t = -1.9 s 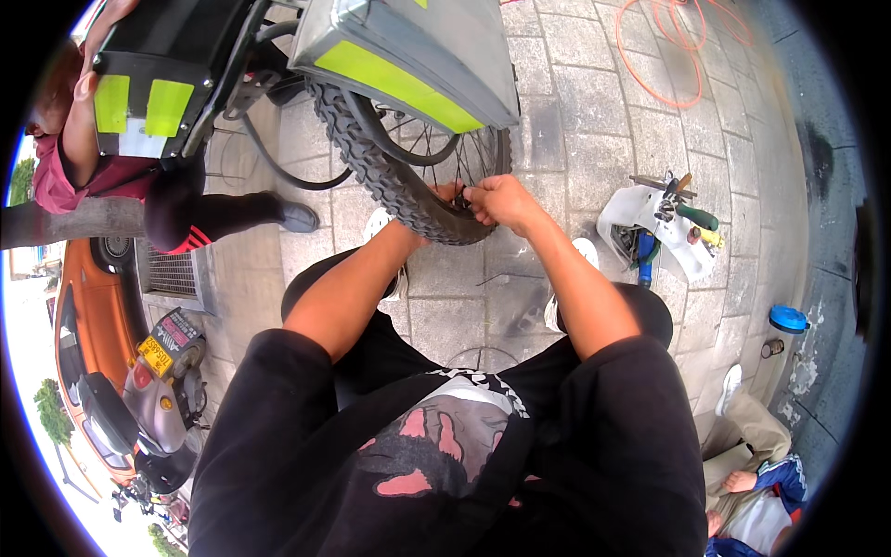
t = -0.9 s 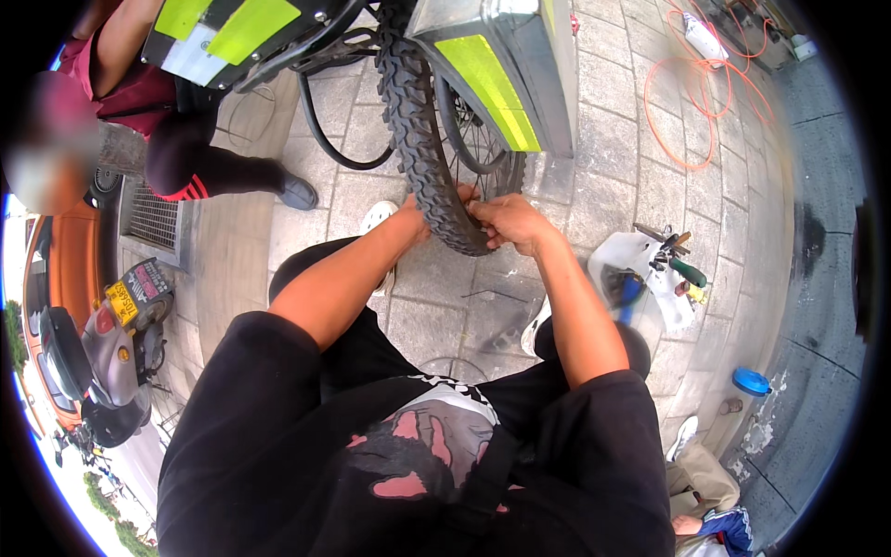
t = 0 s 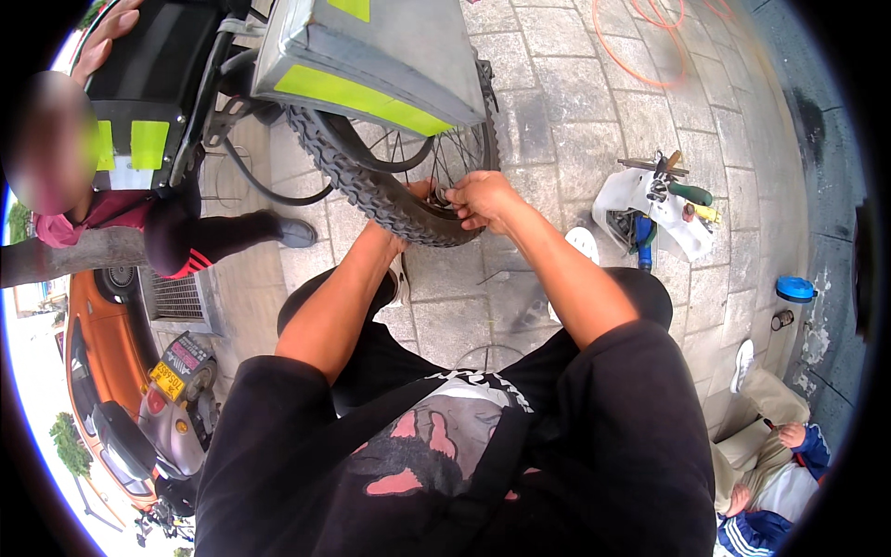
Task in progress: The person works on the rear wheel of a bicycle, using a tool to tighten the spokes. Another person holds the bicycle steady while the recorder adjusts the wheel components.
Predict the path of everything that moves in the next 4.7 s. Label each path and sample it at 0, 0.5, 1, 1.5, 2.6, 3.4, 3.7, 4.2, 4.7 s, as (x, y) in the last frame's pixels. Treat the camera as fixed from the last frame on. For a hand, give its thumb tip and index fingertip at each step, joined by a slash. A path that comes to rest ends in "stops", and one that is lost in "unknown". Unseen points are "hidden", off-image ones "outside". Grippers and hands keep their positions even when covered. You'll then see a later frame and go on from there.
round metal spoke wrench: (441, 196) (436, 186) (436, 191) (443, 198) (460, 181) (450, 199) stops
left hand: (429, 178)/(432, 191) (429, 174)/(442, 185) (427, 179)/(441, 189) (432, 183)/(444, 194) (428, 190)/(434, 194) (438, 179)/(448, 185) (437, 176)/(450, 186) (440, 179)/(454, 188) (441, 179)/(443, 199)
right hand: (448, 195)/(452, 195) (436, 193)/(441, 202) (438, 195)/(448, 201) (450, 196)/(453, 206) (469, 176)/(476, 183) (458, 193)/(466, 199) stops

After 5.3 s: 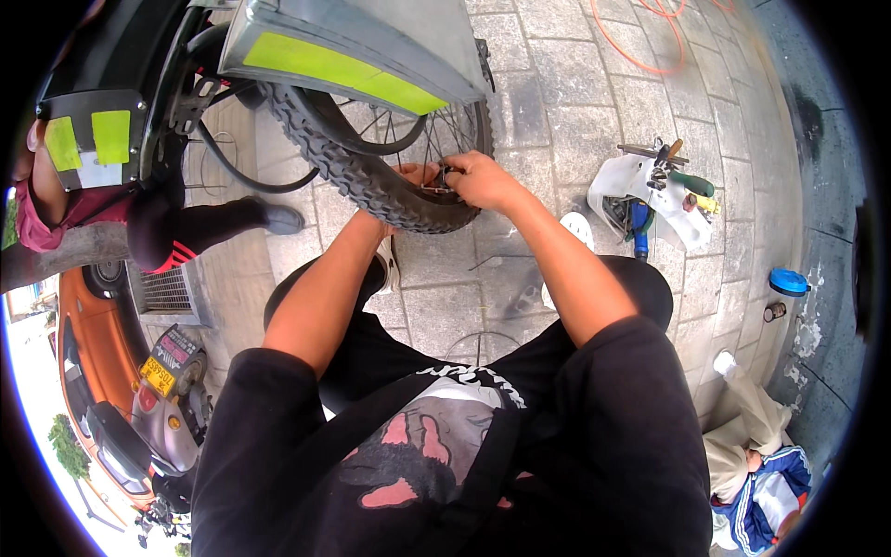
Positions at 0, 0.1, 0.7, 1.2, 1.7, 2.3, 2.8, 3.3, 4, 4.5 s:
round metal spoke wrench: (445, 175) (444, 175) (441, 171) (432, 175) (429, 172) (439, 175) (441, 178) (445, 179) (457, 157) (431, 177)
left hand: (430, 165)/(433, 174) (431, 164)/(434, 173) (421, 167)/(432, 167) (417, 168)/(435, 173) (415, 167)/(429, 173) (418, 177)/(434, 176) (421, 173)/(432, 173) (432, 181)/(430, 175) (420, 159)/(433, 168) (410, 162)/(414, 165)
right hand: (447, 177)/(442, 171) (448, 172)/(447, 158) (439, 186)/(449, 178) (435, 184)/(445, 176) (431, 188)/(443, 178) (441, 185)/(441, 179) (445, 180)/(448, 175) (453, 179)/(451, 171) (464, 161)/(462, 150) (435, 174)/(436, 172)

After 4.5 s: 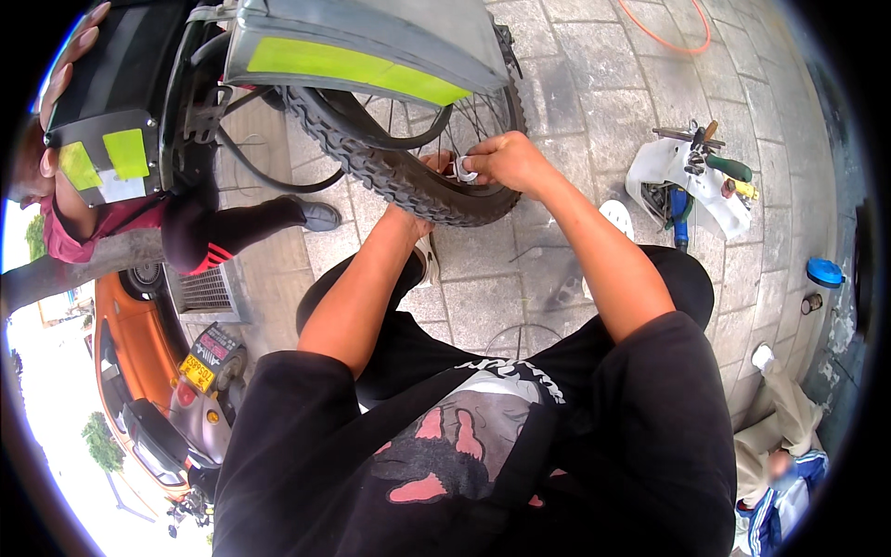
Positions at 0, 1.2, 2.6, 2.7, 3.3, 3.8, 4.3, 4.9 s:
round metal spoke wrench: (465, 168) (459, 170) (471, 175) (470, 173) (452, 167) (445, 166) (451, 163) (463, 138)
left hand: (442, 154)/(447, 157) (441, 166)/(447, 169) (469, 163)/(460, 167) (466, 168)/(463, 172) (435, 159)/(453, 149) (422, 152)/(439, 149) (449, 152)/(448, 152) (433, 135)/(453, 157)
right hand: (469, 165)/(470, 163) (461, 169)/(480, 168) (477, 169)/(480, 175) (478, 168)/(481, 172) (467, 173)/(469, 180) (462, 164)/(461, 169) (456, 168)/(461, 173) (469, 139)/(468, 145)

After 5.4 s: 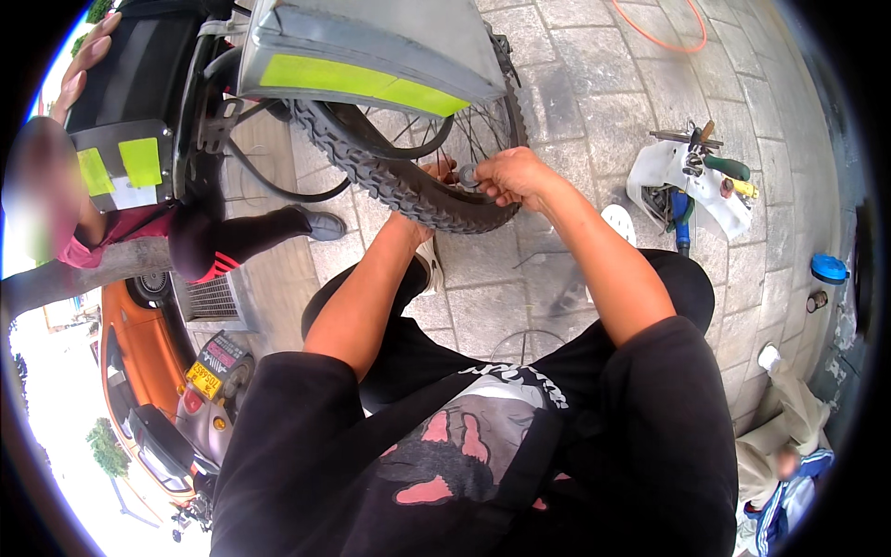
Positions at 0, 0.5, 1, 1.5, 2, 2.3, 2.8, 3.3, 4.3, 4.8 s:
left hand: (444, 157)/(454, 167) (461, 167)/(472, 171) (448, 164)/(459, 175) (458, 160)/(470, 168) (451, 164)/(460, 174) (445, 159)/(446, 171) (462, 158)/(476, 180) (453, 162)/(462, 170) (455, 164)/(469, 171) (450, 169)/(473, 162)

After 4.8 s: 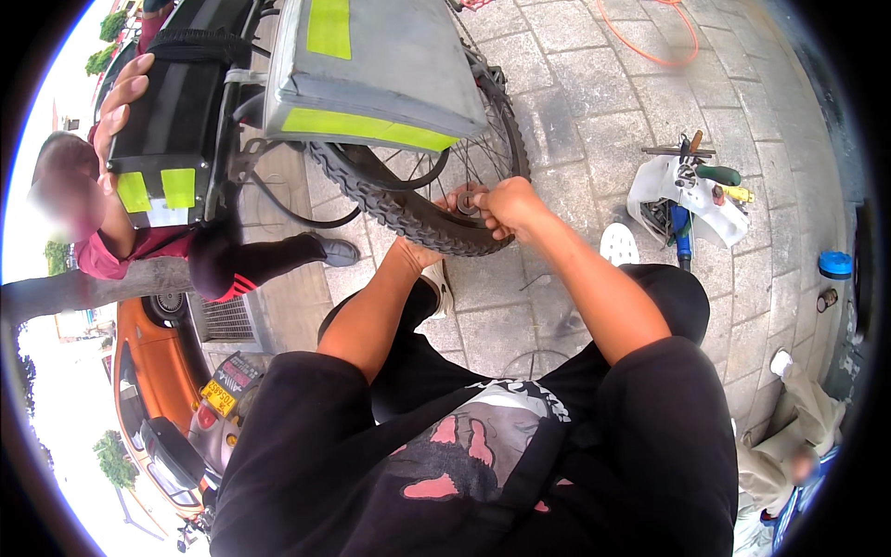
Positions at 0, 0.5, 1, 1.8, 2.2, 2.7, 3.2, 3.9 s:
round metal spoke wrench: (468, 203) (469, 203) (472, 202) (476, 183) (470, 206) stops
right hand: (478, 199)/(480, 209) (478, 203)/(479, 210) (476, 190)/(477, 201) (478, 174)/(483, 188) (475, 195)/(482, 206) (467, 198)/(482, 210) (467, 195)/(481, 208) (467, 205)/(488, 217)

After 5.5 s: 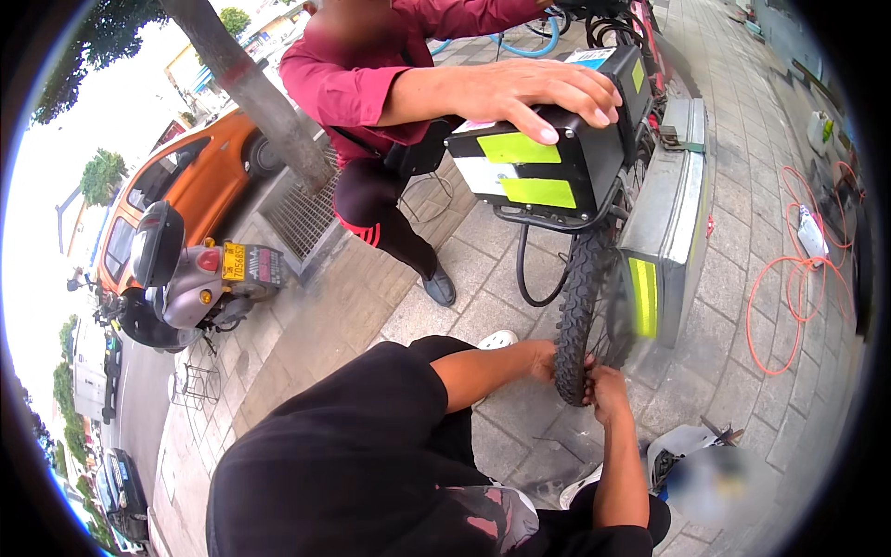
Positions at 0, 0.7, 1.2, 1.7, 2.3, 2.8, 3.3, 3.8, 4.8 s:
round metal spoke wrench: hidden hidden hidden hidden (583, 358) (584, 360) (601, 364) (589, 365) (586, 363)
left hand: (590, 365)/(590, 372) (593, 339)/(601, 343) (589, 343)/(603, 349) (595, 349)/(603, 358) (583, 343)/(587, 364) (589, 345)/(592, 358) (590, 345)/(589, 352) (587, 346)/(587, 352) (582, 354)/(587, 358)
right hand: (591, 372)/(587, 379) (605, 367)/(605, 373) (603, 361)/(605, 374) (602, 363)/(600, 377) (592, 360)/(586, 373) (592, 357)/(584, 373) (607, 363)/(604, 376) (596, 364)/(589, 376) (594, 368)/(592, 374)

